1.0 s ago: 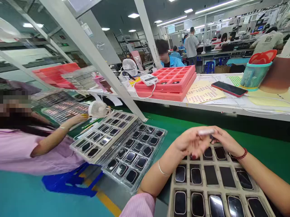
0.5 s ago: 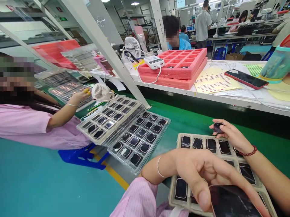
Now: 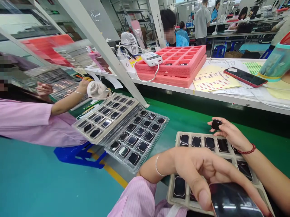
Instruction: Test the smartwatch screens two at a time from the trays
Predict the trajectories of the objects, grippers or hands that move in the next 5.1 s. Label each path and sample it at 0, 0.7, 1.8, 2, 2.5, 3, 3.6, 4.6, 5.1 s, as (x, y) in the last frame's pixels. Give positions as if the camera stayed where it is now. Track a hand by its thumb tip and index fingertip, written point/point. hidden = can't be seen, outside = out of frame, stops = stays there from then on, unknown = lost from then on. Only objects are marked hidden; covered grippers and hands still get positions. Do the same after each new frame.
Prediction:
smartwatch with black screen: (233, 202) (204, 115) (206, 118) (207, 117) (207, 117) (207, 116) (207, 113) (207, 113) (208, 115)
smartwatch with black screen: (217, 125) (220, 124) (241, 131) (235, 129) (233, 127) (230, 127) stops
left hand: (197, 216)/outside (204, 121)/(208, 112) (206, 124)/(210, 115) (207, 123)/(210, 115) (207, 123)/(210, 114) (207, 123)/(210, 113) (207, 116)/(210, 107) stops
right hand: (216, 125)/(212, 119) (218, 130)/(214, 119) (237, 138)/(229, 119) (231, 126)/(225, 122) (230, 134)/(223, 120) (232, 131)/(222, 115) (235, 131)/(226, 119) (236, 132)/(224, 121) (234, 132)/(223, 120)

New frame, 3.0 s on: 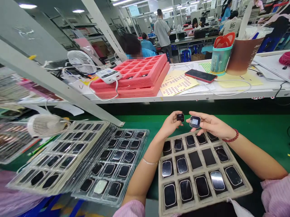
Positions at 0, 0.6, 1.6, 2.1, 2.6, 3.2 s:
smartwatch with black screen: (180, 117) (177, 114) (175, 116) (176, 117) (176, 115) (174, 116)
left hand: (181, 123)/(182, 114) (177, 117)/(180, 108) (173, 117)/(178, 107) (174, 117)/(179, 108) (176, 116)/(180, 109) (178, 120)/(179, 110)
right hand: (197, 125)/(188, 113) (199, 124)/(192, 116) (199, 125)/(190, 118) (198, 126)/(190, 118) (194, 124)/(188, 116) (192, 133)/(186, 119)

